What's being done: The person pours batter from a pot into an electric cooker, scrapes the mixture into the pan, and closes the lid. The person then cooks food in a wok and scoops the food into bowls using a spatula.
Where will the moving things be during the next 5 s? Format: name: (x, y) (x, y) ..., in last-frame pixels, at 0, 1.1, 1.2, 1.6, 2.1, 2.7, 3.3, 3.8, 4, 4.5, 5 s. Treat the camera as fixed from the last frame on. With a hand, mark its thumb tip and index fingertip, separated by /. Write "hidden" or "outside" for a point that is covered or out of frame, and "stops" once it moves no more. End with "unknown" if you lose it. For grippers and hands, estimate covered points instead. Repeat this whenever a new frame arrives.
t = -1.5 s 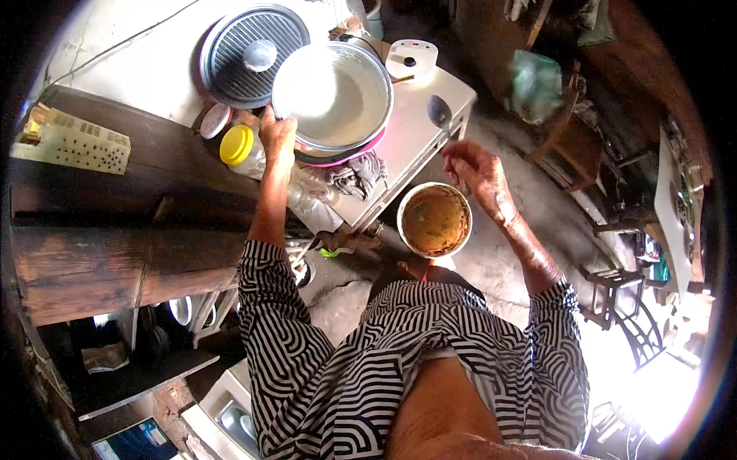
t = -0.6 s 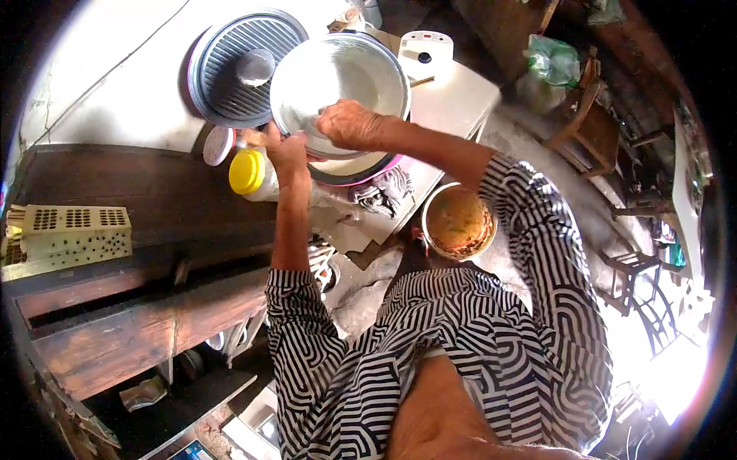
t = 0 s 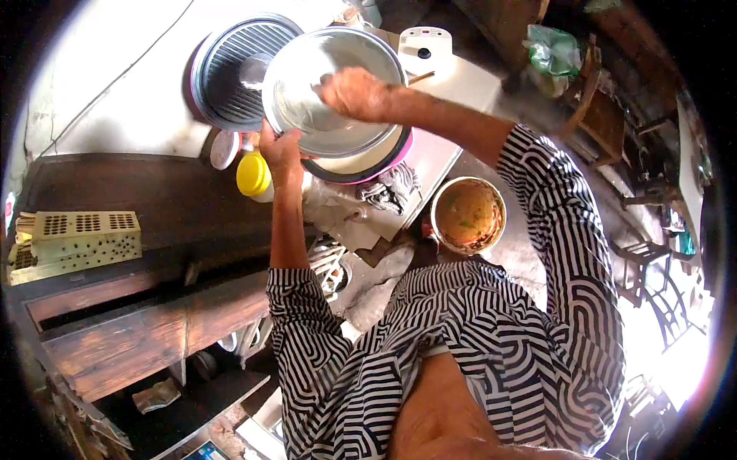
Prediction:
silver metal pot: (334, 92) (344, 87) (344, 89) (342, 91) (332, 88) (337, 90) (308, 85) (301, 88) (299, 89) (309, 87) (296, 82)
metal spoon: (321, 82) (323, 117) (335, 112) (336, 112) (334, 65) (312, 74) (339, 49) (320, 65) (308, 74) (310, 77) (324, 56)
left hand: (296, 130)/(282, 103) (293, 120)/(282, 92) (292, 123)/(279, 92) (291, 122)/(275, 89) (285, 112)/(270, 89) (294, 112)/(279, 88) (265, 113)/(246, 80) (271, 121)/(248, 91) (264, 124)/(242, 95) (267, 120)/(248, 88) (264, 118)/(244, 85)
right hand: (333, 101)/(331, 94) (343, 122)/(342, 119) (360, 117)/(356, 113) (352, 106)/(353, 107) (345, 69)/(347, 69) (328, 75)/(322, 72) (346, 55)/(344, 54) (323, 55)/(320, 52) (324, 77)/(322, 78) (325, 78)/(325, 77) (331, 56)/(328, 57)

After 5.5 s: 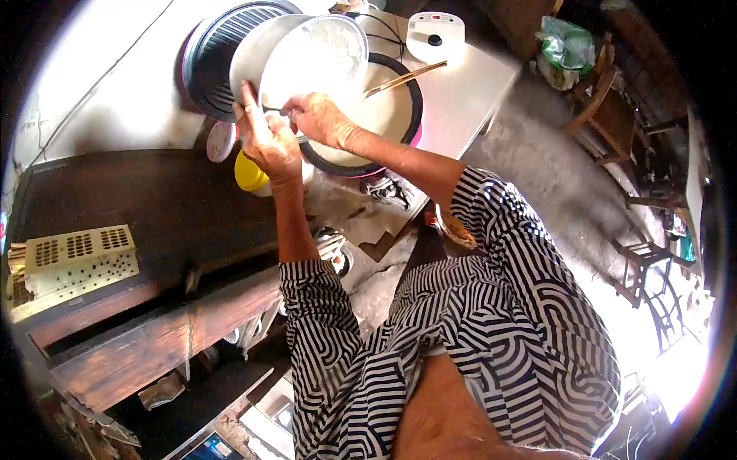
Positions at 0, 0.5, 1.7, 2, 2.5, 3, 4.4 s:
silver metal pot: (302, 75) (300, 84) (302, 78) (306, 69) (298, 72) (286, 77) (305, 67)
metal spoon: (278, 110) (282, 113) (299, 76) (297, 104) (324, 65) (322, 83) (319, 92)
left hand: (266, 118)/(244, 82) (264, 124)/(244, 92) (267, 110)/(251, 77) (275, 107)/(266, 70) (270, 112)/(263, 76) (260, 119)/(255, 88) (269, 107)/(268, 70)
right hand: (292, 119)/(287, 118) (299, 109)/(297, 112) (316, 72)/(320, 74) (318, 108)/(316, 110) (336, 73)/(330, 78) (337, 90)/(334, 98) (325, 100)/(325, 109)

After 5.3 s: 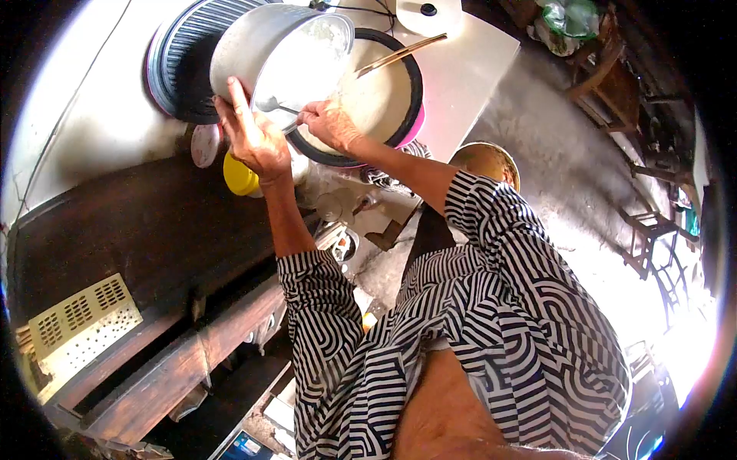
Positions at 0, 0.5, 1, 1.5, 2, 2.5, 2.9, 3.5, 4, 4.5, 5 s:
silver metal pot: (283, 67) (287, 70) (279, 71) (278, 69) (290, 64) (285, 65) (278, 77) (291, 123) (245, 290) (210, 418) (202, 421)
metal spoon: (282, 107) (309, 93) (327, 91) (355, 101) (330, 81) (346, 104) (346, 91) (281, 117) (197, 295) (179, 386) (187, 400)
left hand: (249, 114)/(233, 80) (259, 112)/(242, 81) (251, 117)/(235, 83) (259, 114)/(239, 78) (262, 113)/(249, 77) (261, 112)/(252, 77) (254, 121)/(247, 89) (267, 162)/(267, 156) (245, 325)/(223, 314) (222, 438)/(219, 435) (211, 435)/(215, 435)
right hand: (303, 116)/(301, 119) (328, 102)/(325, 108) (351, 99)/(346, 105) (375, 115)/(370, 120) (354, 92)/(349, 97) (368, 102)/(369, 102) (371, 90)/(374, 91) (326, 107)/(309, 101) (165, 262)/(165, 260) (178, 384)/(177, 382) (188, 400)/(187, 398)

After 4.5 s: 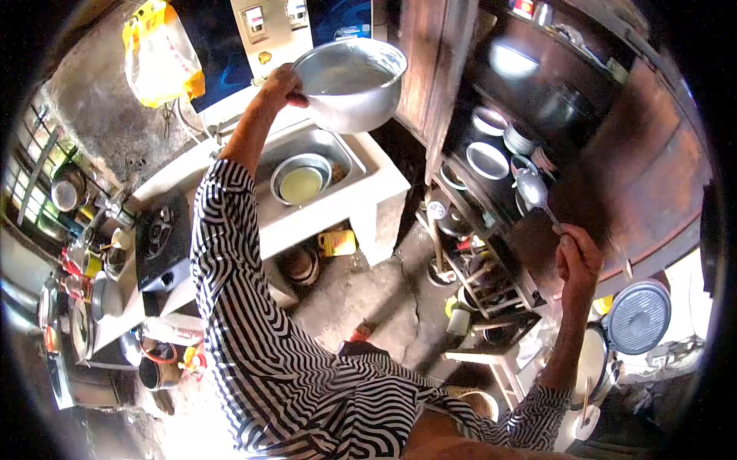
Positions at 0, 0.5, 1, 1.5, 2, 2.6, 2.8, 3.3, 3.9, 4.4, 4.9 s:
silver metal pot: (349, 84) (316, 46) (317, 48) (403, 112) (510, 372) (516, 382) (529, 387) (552, 405) (519, 399) (526, 397) (527, 394)
metal spoon: (540, 200) (465, 128) (490, 129) (492, 144) (538, 283) (545, 381) (551, 394) (536, 387) (546, 396) (554, 403) (555, 407)
left hand: (301, 78)/(306, 74) (284, 44)/(280, 49) (285, 52)/(281, 47) (356, 91)/(370, 68) (495, 340)/(507, 333) (528, 340)/(540, 339) (543, 352)/(553, 352) (564, 371)/(577, 373) (560, 376)/(560, 382) (567, 386)/(564, 389) (566, 389)/(563, 388)
right hand: (565, 238)/(560, 228) (492, 158)/(489, 151) (515, 160)/(512, 154) (522, 166)/(519, 157) (549, 339)/(550, 334) (553, 391)/(558, 382) (545, 406)/(547, 403) (533, 401)/(533, 400) (537, 412)/(538, 410) (544, 419)/(543, 419) (540, 422)/(545, 418)

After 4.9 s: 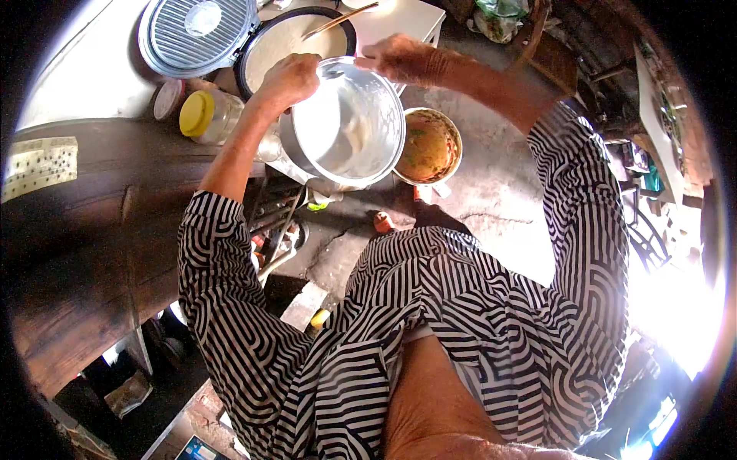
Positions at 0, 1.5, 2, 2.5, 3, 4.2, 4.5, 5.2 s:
silver metal pot: (343, 123) (355, 88) (349, 71) (361, 70) (353, 57) (363, 41) (384, 80) (392, 90)
metal spoon: (343, 62) (374, 47) (374, 56) (371, 64) (369, 74) (352, 80) (381, 50) (384, 63)
left hand: (307, 72)/(310, 71) (302, 65)/(305, 45) (292, 63)/(291, 43) (302, 78)/(300, 54) (289, 65)/(284, 37) (312, 65)/(303, 39) (317, 82)/(327, 79) (334, 63)/(344, 34)
right hand: (374, 69)/(365, 64) (385, 54)/(383, 50) (395, 61)/(396, 52) (372, 82)/(372, 77) (384, 86)/(383, 80) (361, 62)/(353, 59) (374, 34)/(373, 28) (374, 61)/(375, 57)

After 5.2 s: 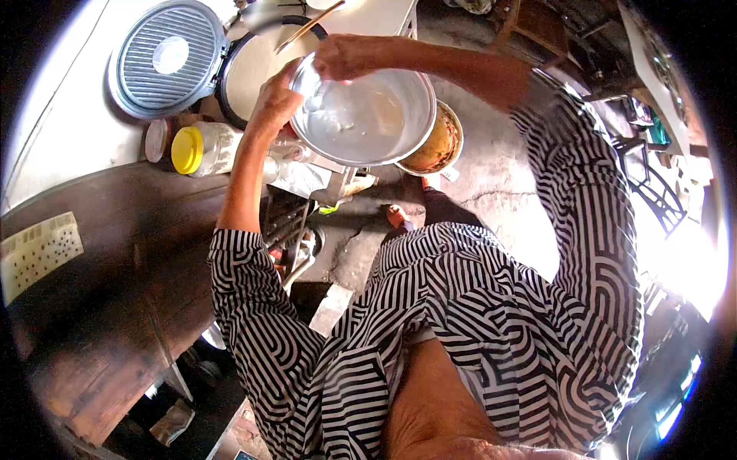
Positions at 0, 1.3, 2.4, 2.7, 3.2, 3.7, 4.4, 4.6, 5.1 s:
silver metal pot: (362, 106) (342, 97) (339, 86) (337, 86) (334, 89) (327, 81) (327, 73) (338, 67) (339, 69)
metal spoon: (347, 80) (339, 58) (364, 68) (328, 51) (341, 65) (353, 79) (354, 80) (313, 43) hidden
left hand: (296, 94)/(301, 59) (279, 95)/(281, 64) (278, 76)/(277, 50) (273, 76)/(273, 47) (270, 80)/(274, 46) (268, 86)/(266, 52) (262, 75)/(256, 43) stops
right hand: (335, 82)/(336, 76) (350, 44)/(346, 39) (377, 58)/(378, 62) (339, 57)/(336, 52) (374, 79)/(373, 76) (366, 88)/(365, 84) (370, 77)/(372, 75) (333, 46)/(332, 43) (321, 37)/(321, 33)

